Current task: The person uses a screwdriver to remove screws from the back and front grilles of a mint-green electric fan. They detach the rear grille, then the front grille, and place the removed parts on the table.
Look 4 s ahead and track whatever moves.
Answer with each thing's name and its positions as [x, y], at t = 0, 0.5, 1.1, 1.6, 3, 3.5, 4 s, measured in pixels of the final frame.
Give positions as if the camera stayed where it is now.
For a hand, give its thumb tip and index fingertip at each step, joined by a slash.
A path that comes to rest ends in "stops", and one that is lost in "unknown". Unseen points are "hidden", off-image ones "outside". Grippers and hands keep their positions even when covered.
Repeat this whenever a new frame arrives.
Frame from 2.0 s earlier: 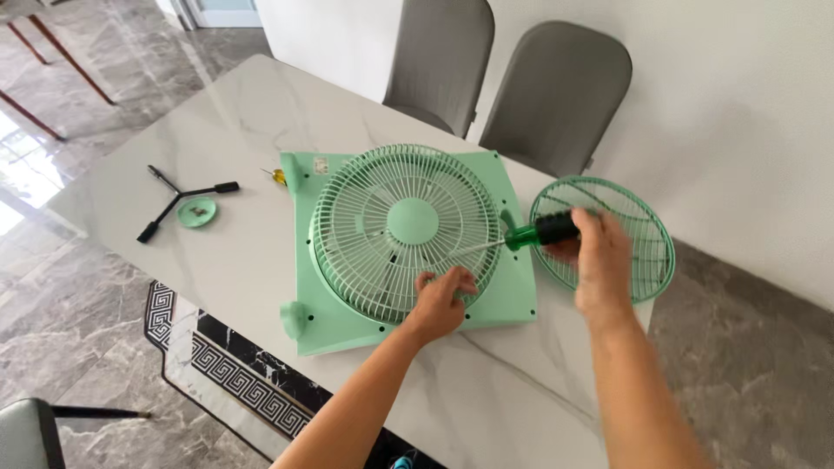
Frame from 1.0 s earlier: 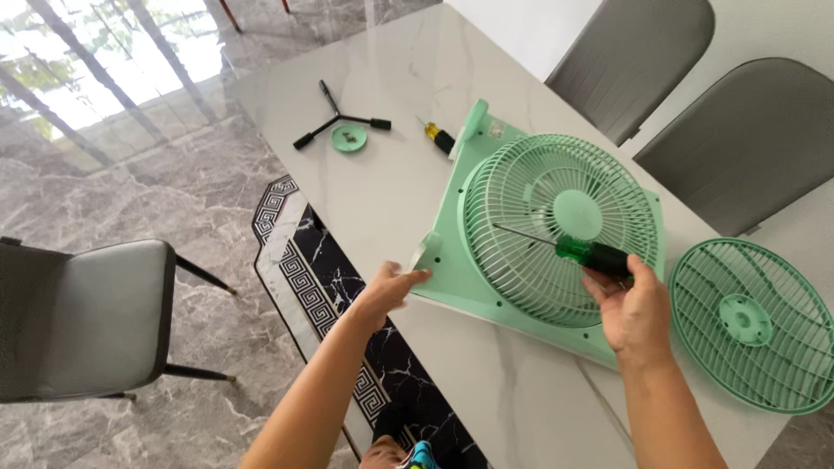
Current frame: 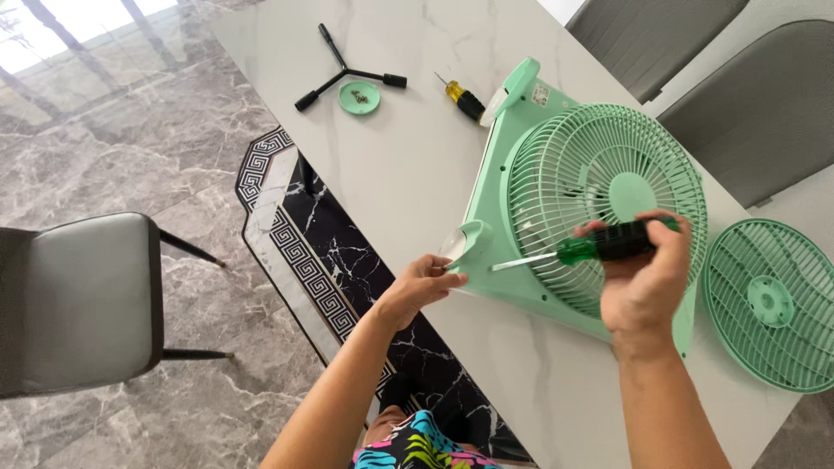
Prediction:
green and black screwdriver: [589, 246] [512, 285] [502, 297] [464, 344] [491, 405] [444, 311] [463, 306]
left hand: [464, 277]/[453, 266] [435, 266]/[437, 264] [469, 205]/[460, 233] [499, 260]/[484, 274] [492, 218]/[489, 224] [492, 233]/[491, 239] [497, 236]/[495, 245]
right hand: [655, 227]/[646, 218] [472, 231]/[488, 231] [476, 239]/[486, 238] [512, 288]/[504, 307] [552, 373]/[538, 376] [495, 278]/[485, 286] [513, 276]/[504, 281]

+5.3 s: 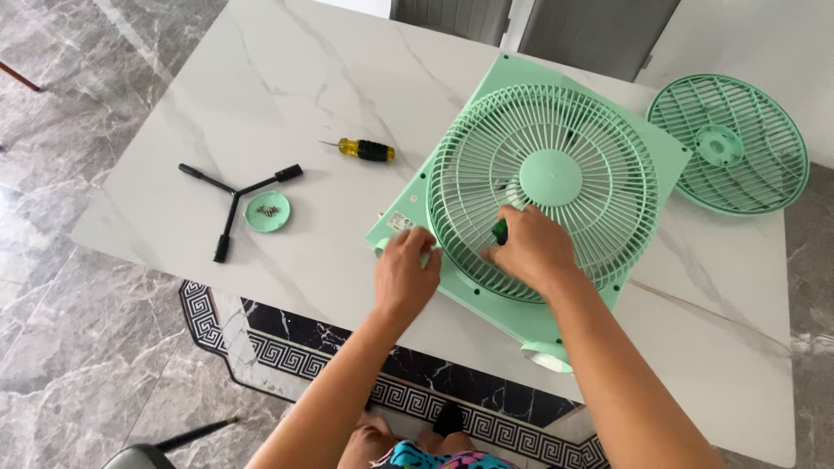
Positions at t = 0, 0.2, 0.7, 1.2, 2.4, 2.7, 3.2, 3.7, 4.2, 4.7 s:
mint-green box fan: [534, 206] [536, 207] [540, 214] [537, 215] [553, 211] stops
green and black screwdriver: [503, 232] [497, 230] [482, 228] [483, 225] [292, 235] [297, 234] [289, 226] [295, 229] [527, 253] [658, 287]
left hand: [436, 252]/[430, 244] [422, 241]/[421, 238] [417, 245]/[416, 243] [416, 246]/[417, 239] [248, 222]/[255, 218] [253, 221]/[263, 221] [250, 224]/[260, 223] [252, 207]/[251, 201] [418, 243]/[427, 238] [496, 289]/[501, 276]
right hand: [482, 257]/[502, 224] [478, 255]/[497, 226] [467, 252]/[487, 230] [465, 248]/[490, 225] [263, 202]/[270, 207] [268, 197]/[276, 203] [262, 185]/[269, 190] [274, 182]/[281, 187] [582, 203]/[577, 221] [723, 252]/[710, 275]

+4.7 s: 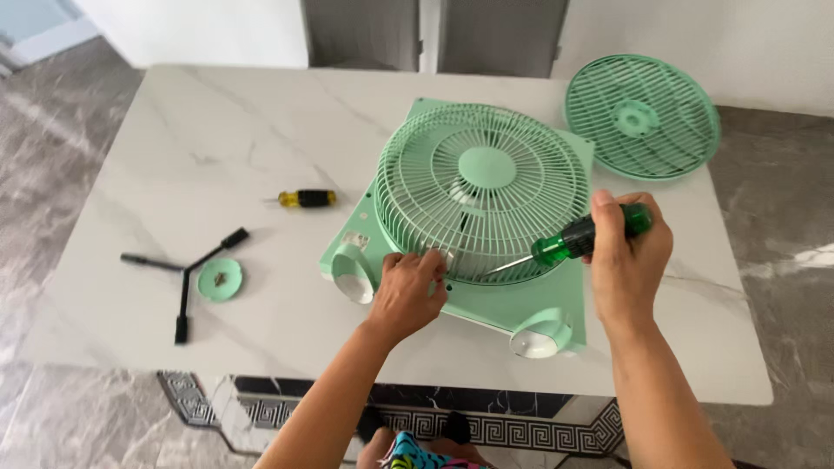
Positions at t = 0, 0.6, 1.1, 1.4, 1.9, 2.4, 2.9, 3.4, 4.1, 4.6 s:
green and black screwdriver: [563, 244] [519, 248] [487, 196] [485, 180] [491, 186] [492, 200] [507, 201] [512, 222] [482, 232] [477, 236]
left hand: [437, 284]/[439, 271] [441, 214]/[444, 204] [441, 230]/[449, 214] [442, 235]/[449, 218] [441, 234]/[446, 220] [458, 282]/[458, 274] [460, 283]/[460, 278] [464, 284]/[457, 266] stops
right hand: [602, 199]/[601, 222] [480, 215]/[492, 213] [482, 147]/[493, 158] [493, 129]/[499, 142] [511, 134]/[512, 150] [514, 154]/[515, 170] [528, 153]/[528, 162] [518, 192]/[529, 201] [476, 215]/[490, 216] [470, 226]/[484, 221]

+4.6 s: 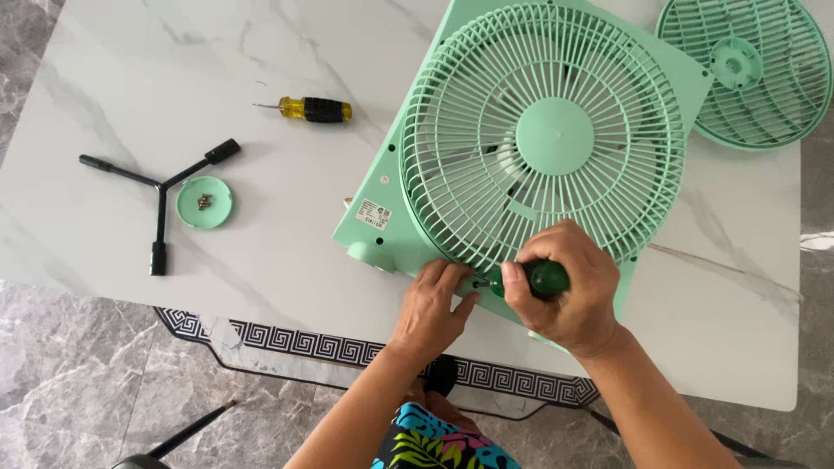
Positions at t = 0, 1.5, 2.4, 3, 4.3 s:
green and black screwdriver: [515, 279] [509, 292] [508, 307] [513, 294] [511, 295]
right hand: [507, 261]/[529, 258] [496, 305]/[547, 290] [493, 307]/[521, 275] [511, 300]/[537, 277] [491, 303]/[533, 279]

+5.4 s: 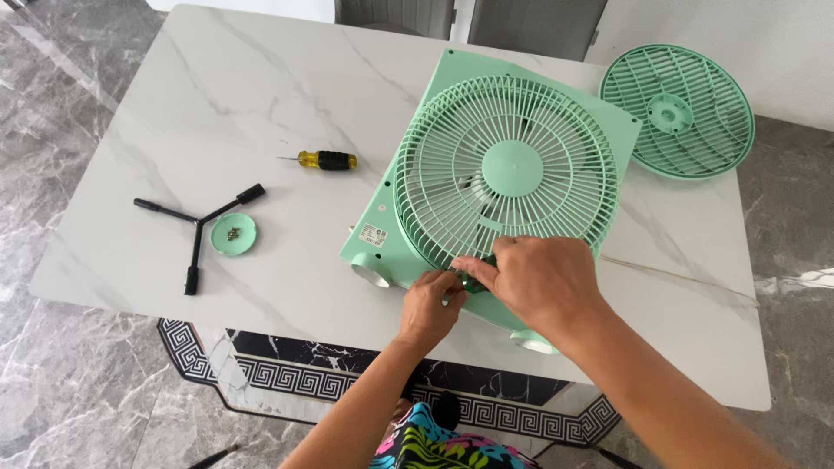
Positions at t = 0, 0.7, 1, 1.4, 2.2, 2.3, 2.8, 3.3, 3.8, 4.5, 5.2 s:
right hand: [468, 275]/[514, 271] [471, 285]/[476, 258] [470, 278]/[506, 256] [468, 267]/[507, 265] [477, 286]/[485, 259] [464, 277]/[493, 259] [475, 285]/[480, 262] [480, 294]/[481, 266] [475, 293]/[467, 257] [459, 265]/[495, 261] [444, 271]/[481, 266]

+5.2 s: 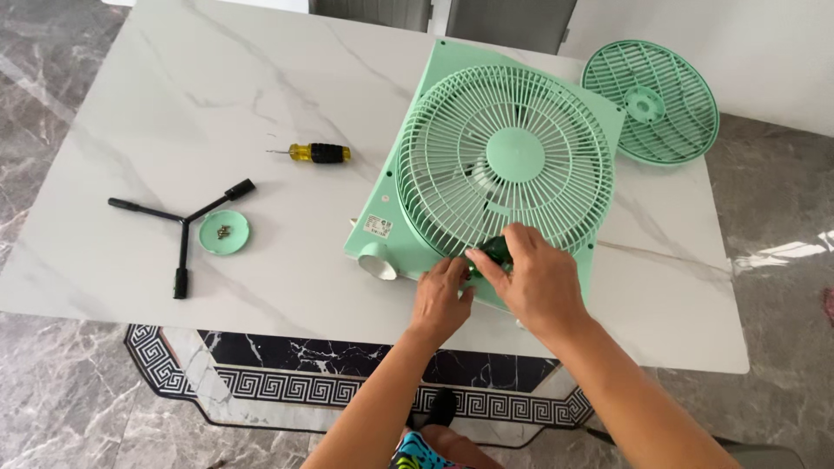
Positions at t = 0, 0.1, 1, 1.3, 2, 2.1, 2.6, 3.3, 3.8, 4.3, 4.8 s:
green and black screwdriver: [490, 254] [489, 253] [615, 219] [618, 236] [624, 252] [620, 259] [613, 277] [628, 270] [617, 278] [619, 283] [612, 287]
left hand: [470, 290]/[465, 273] [470, 292]/[465, 274] [496, 285]/[479, 273] [548, 295]/[488, 276] [537, 302]/[494, 274] [536, 303]/[492, 275] [535, 304]/[491, 275] [557, 302]/[538, 290] [557, 302]/[542, 289] [556, 303]/[542, 290] [571, 306]/[551, 286]
right hand: [471, 254]/[507, 247] [471, 254]/[508, 253] [667, 185]/[654, 196] [654, 205]/[650, 216] [620, 247]/[630, 236] [613, 261]/[625, 248] [616, 291]/[609, 261] [633, 291]/[621, 255] [625, 298]/[615, 271] [627, 302]/[613, 272] [613, 305]/[611, 271]

